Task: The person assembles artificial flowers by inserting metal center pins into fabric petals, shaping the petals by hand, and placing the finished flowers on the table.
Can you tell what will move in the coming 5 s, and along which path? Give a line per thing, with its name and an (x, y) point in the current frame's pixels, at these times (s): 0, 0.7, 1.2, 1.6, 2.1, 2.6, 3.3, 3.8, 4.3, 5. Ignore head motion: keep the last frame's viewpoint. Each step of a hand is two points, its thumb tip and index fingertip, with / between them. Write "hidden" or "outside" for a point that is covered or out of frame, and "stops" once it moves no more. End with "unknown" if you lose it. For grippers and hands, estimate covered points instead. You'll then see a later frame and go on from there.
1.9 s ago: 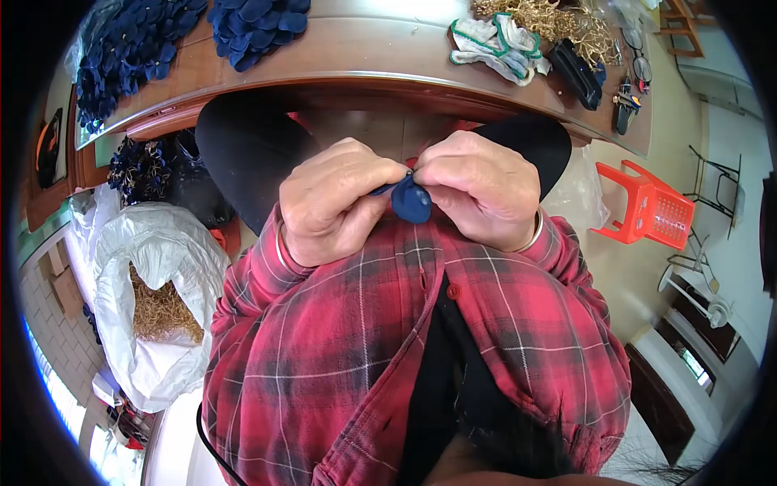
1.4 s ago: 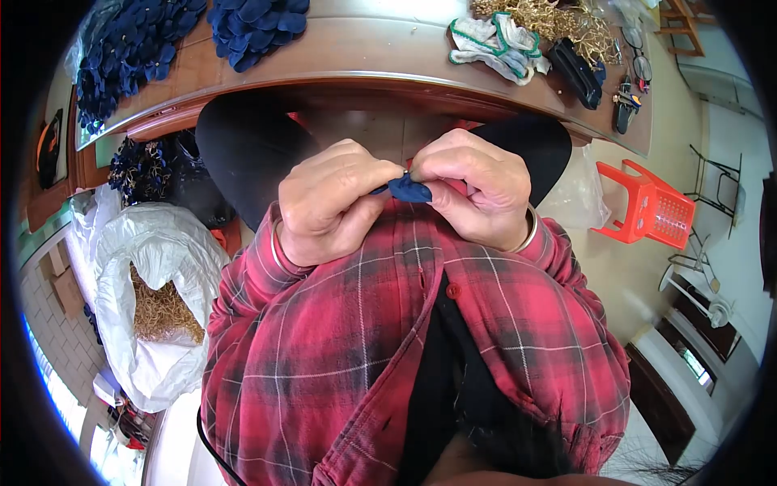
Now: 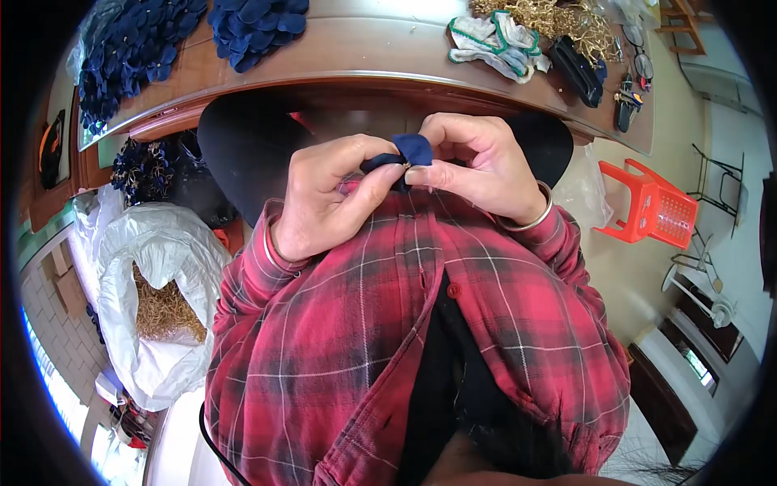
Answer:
navy fabric flower with gold center: (402, 159) (402, 155) (407, 185) (405, 195) (407, 200) (401, 158) (404, 143) (400, 139) (401, 136) (398, 5)
left hand: (393, 176)/(401, 162) (391, 167)/(398, 158) (389, 178)/(402, 161) (391, 186)/(404, 166) (389, 191)/(400, 180) (392, 173)/(394, 168) (392, 157)/(392, 156) (390, 154)/(396, 150) (390, 155)/(391, 157) (364, 93)/(366, 94)
right hand: (413, 178)/(418, 167) (412, 171)/(416, 157) (418, 180)/(419, 169) (415, 187)/(416, 180) (416, 182)/(418, 183) (413, 177)/(416, 161) (414, 158)/(414, 151) (409, 149)/(413, 148) (408, 151)/(413, 150) (419, 8)/(414, 13)

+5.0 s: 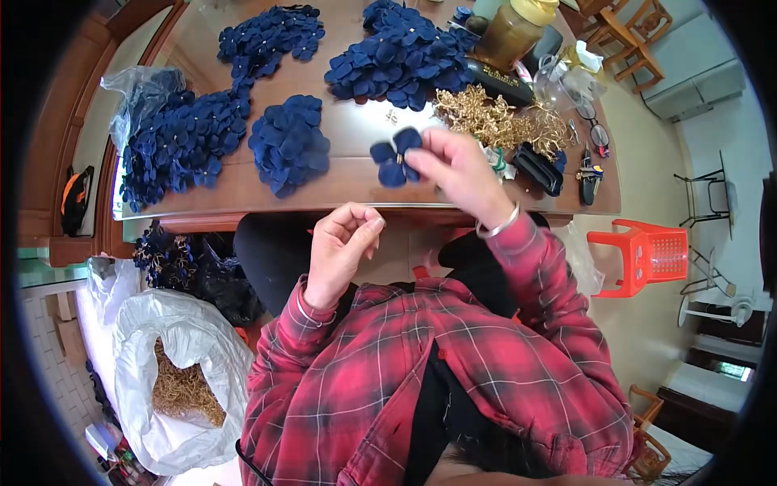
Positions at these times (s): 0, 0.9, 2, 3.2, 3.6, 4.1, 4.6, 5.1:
navy four-petal fabric flower: hidden hidden (270, 145) (391, 234) (395, 239) (395, 249) (394, 250) (379, 227)
small gold metal pin: hidden hidden (392, 115) (404, 237) (400, 240) (400, 248) (399, 247) (417, 208)
left hand: (380, 225)/(382, 226) (358, 246)/(358, 246) (276, 147)/(272, 141) (386, 245)/(384, 223) (391, 250)/(389, 227) (391, 260)/(391, 234) (389, 258)/(390, 234) (374, 238)/(370, 217)
right hand: (412, 159)/(409, 163) (400, 97)/(400, 92) (402, 120)/(400, 115) (410, 243)/(407, 234) (405, 246)/(401, 237) (405, 253)/(406, 244) (404, 254)/(403, 246) (425, 212)/(424, 205)

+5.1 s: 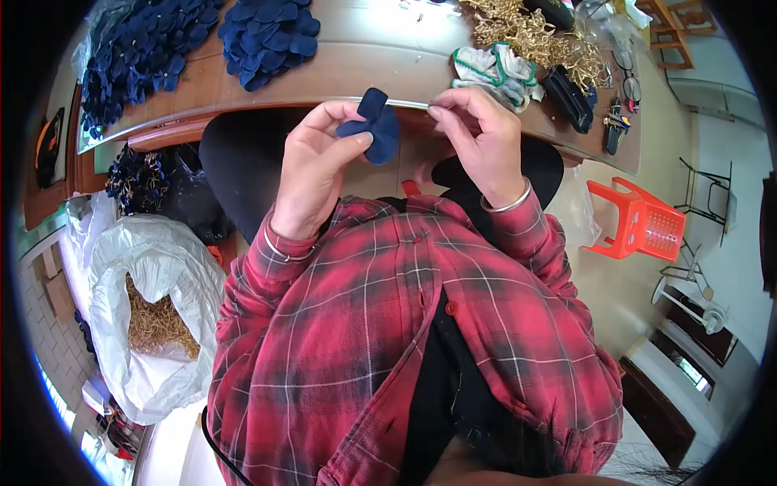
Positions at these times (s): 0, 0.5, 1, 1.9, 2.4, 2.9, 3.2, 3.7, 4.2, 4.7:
navy four-petal fabric flower: (375, 126) (376, 134) (393, 142) (454, 165) (432, 154) (393, 138) (391, 135) (384, 129) stops
small gold metal pin: (427, 108) (541, 101) (602, 127) hidden hidden hidden hidden hidden hidden hidden
small gold metal pin: hidden hidden hidden hidden hidden hidden hidden (416, 29) (409, 129) (395, 140)
left hand: (366, 141)/(364, 113) (369, 148)/(367, 119) (384, 152)/(381, 124) (440, 172)/(442, 140) (414, 159)/(422, 147) (382, 141)/(386, 135) (383, 139)/(386, 134) (374, 133)/(379, 127) stops
right hand: (437, 115)/(437, 106) (543, 111)/(547, 106) (599, 135)/(603, 132) (481, 159)/(481, 137) (450, 139)/(448, 131) (426, 20)/(426, 15) (423, 19)/(429, 21) (426, 24)/(430, 22) (419, 133)/(415, 126) (405, 147)/(401, 136)

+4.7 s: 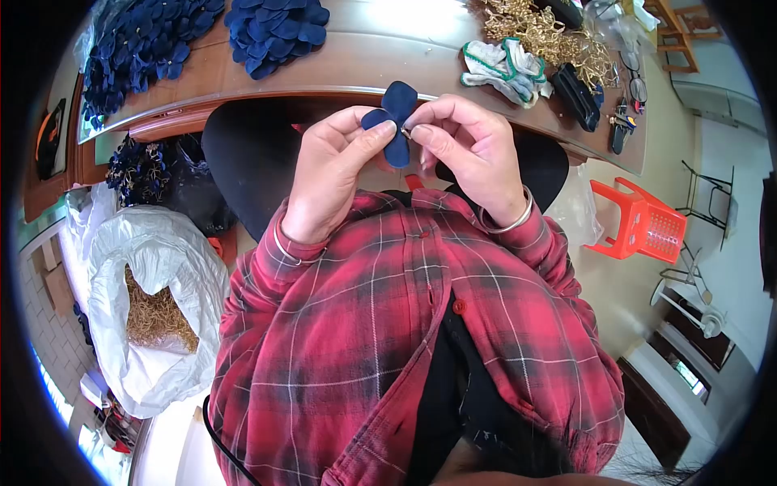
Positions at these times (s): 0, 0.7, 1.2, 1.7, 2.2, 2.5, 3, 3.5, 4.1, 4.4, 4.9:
navy four-petal fabric flower: (395, 123) (400, 129) (400, 134) (397, 148) (406, 143) (412, 170) (414, 208) (414, 218) (419, 222) stops
small gold metal pin: (406, 130) (412, 130) (406, 136) (409, 144) (412, 151) hidden hidden hidden hidden hidden hidden
left hand: (386, 126)/(395, 119) (388, 133)/(398, 127) (393, 139)/(399, 131) (399, 153)/(404, 143) (400, 160)/(407, 143) (397, 176)/(404, 152) (405, 201)/(406, 183) (406, 212)/(406, 199) (402, 216)/(414, 204) stops
right hand: (416, 138)/(412, 126) (420, 146)/(419, 133) (417, 149)/(416, 139) (417, 162)/(413, 145) (416, 167)/(415, 140) (420, 182)/(422, 164) (431, 205)/(425, 199) stops

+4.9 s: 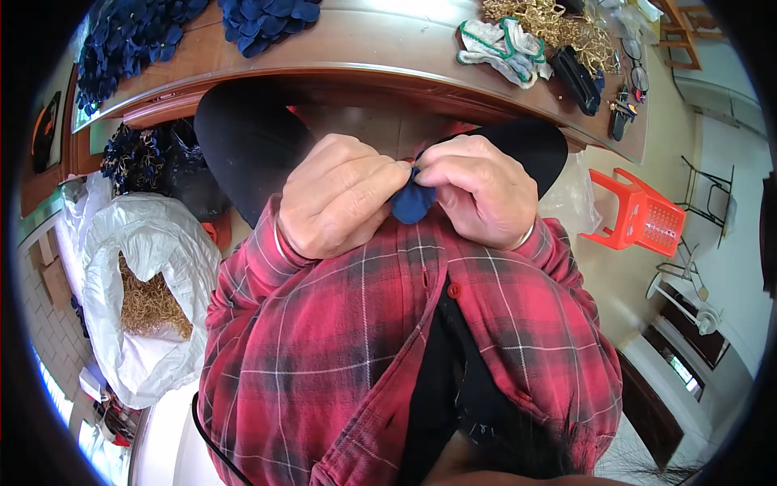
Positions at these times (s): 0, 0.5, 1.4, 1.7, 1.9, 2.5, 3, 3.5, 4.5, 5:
navy four-petal fabric flower: (412, 197) (410, 195) (412, 196) (417, 196) (420, 195) (404, 151) (394, 143) (393, 113) outside hidden
small gold metal pin: hidden hidden hidden hidden hidden (408, 151) (397, 142) (397, 116) outside hidden
left hand: (392, 189)/(406, 175) (387, 188)/(404, 175) (388, 188)/(412, 173) (389, 185)/(414, 170) (391, 189)/(417, 172) (400, 159)/(404, 156) (391, 150)/(391, 147) (388, 131)/(387, 131) (366, 111)/(366, 107) (350, 105)/(350, 101)
right hand: (423, 183)/(417, 177) (423, 184)/(415, 176) (422, 186)/(419, 184) (422, 183)/(421, 178) (422, 178)/(426, 172) (421, 156)/(415, 144) (406, 144)/(403, 137) (414, 121)/(408, 115) outside outside

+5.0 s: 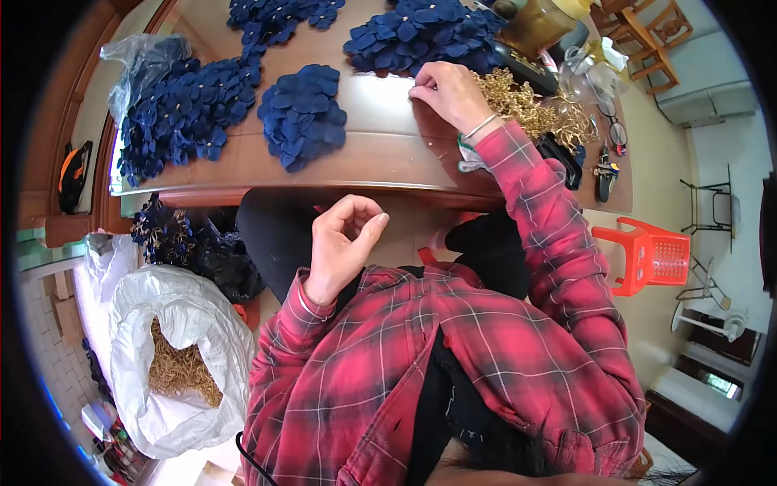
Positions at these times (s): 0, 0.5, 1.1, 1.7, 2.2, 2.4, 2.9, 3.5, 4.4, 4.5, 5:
navy four-petal fabric flower: hidden hidden hidden (280, 102) (282, 95) (275, 89) (390, 184) (407, 204) (417, 214) (419, 217) (422, 220)
small gold metal pin: hidden (423, 98) (435, 124) (432, 132) (431, 138) (433, 139) (430, 182) (420, 202) (419, 217) (421, 220) (425, 225)
left hand: (379, 221)/(378, 217) (276, 108)/(268, 103) (278, 111)/(274, 110) (266, 113)/(264, 112) (263, 95)/(264, 99) (256, 86)/(259, 84) (365, 171)/(363, 163) (393, 190)/(393, 182) (410, 225)/(400, 203) (411, 228)/(400, 206) (413, 235)/(410, 218)
right hand: (416, 91)/(421, 87) (427, 99)/(434, 97) (440, 119)/(437, 119) (438, 131)/(435, 129) (438, 135)/(435, 133) (442, 136)/(438, 133) (440, 188)/(435, 175) (427, 203)/(420, 193) (424, 216)/(416, 189) (427, 222)/(417, 198) (430, 233)/(431, 223)

